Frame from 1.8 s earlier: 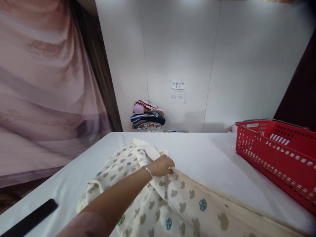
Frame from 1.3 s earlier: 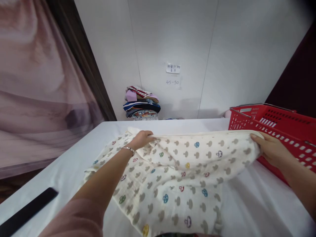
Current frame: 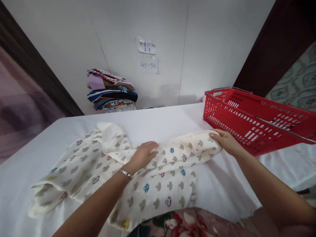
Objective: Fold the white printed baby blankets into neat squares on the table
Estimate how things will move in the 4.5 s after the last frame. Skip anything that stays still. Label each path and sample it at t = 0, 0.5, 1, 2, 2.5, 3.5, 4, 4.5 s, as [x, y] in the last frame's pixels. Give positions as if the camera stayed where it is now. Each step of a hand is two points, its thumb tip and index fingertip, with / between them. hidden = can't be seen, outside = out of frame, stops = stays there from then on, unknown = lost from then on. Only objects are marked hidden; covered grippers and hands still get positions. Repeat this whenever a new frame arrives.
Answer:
white mushroom-print baby blanket: [136, 174] [129, 168] [129, 168] [128, 171] stops
left hand: [156, 151]/[159, 147] [166, 148]/[167, 146] [165, 147]/[165, 145] [167, 149]/[168, 145] [166, 147]/[165, 146] [166, 151]/[165, 147] [162, 150]/[159, 152] [159, 150]/[159, 146]
right hand: [210, 135]/[207, 134] [212, 137]/[208, 136] [215, 135]/[212, 135] [216, 134]/[213, 135] [216, 134]/[214, 135] [215, 135]/[212, 135] [212, 135]/[210, 136] [213, 133]/[212, 131]

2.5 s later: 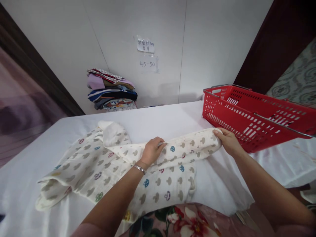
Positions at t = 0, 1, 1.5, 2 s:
left hand: [165, 144]/[164, 144] [164, 148]/[164, 144] [161, 147]/[158, 149] [158, 147]/[158, 143]

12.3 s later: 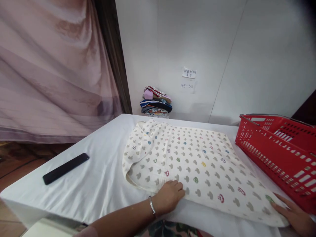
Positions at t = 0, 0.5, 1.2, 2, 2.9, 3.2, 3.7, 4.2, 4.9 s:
white mushroom-print baby blanket: [193, 165] [189, 162] [187, 157] [177, 155] [166, 156] [159, 151] [156, 150] [152, 149] [151, 147]
left hand: [180, 198]/[181, 198] [163, 187]/[162, 186] [131, 159]/[136, 153] [116, 151]/[111, 151] [111, 147]/[111, 146] [107, 147]/[106, 146] [104, 147]/[104, 145] [102, 147]/[102, 146] [107, 146]/[107, 148]
right hand: [275, 198]/[272, 187] [230, 185]/[226, 176] [181, 160]/[179, 155] [182, 160]/[181, 157] [157, 144]/[155, 146] [137, 136]/[135, 137] [137, 135]/[135, 130] [135, 126]/[134, 126] [136, 130]/[139, 132]

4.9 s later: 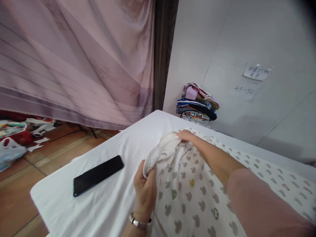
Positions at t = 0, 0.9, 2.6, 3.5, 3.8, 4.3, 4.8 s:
white mushroom-print baby blanket: [210, 181] [220, 188] [200, 184] [217, 191] [215, 192] [208, 193] [206, 192]
left hand: [155, 165]/[154, 168] [185, 200]/[192, 197] [130, 161]/[130, 159] [128, 162]/[129, 161] [128, 162]/[131, 161] [124, 161]/[128, 163] [119, 159]/[125, 169]
right hand: [177, 136]/[180, 140] [191, 135]/[189, 135] [178, 115]/[176, 113] [144, 165]/[143, 156] [145, 159]/[144, 159] [129, 167]/[126, 164] [123, 171]/[119, 168]

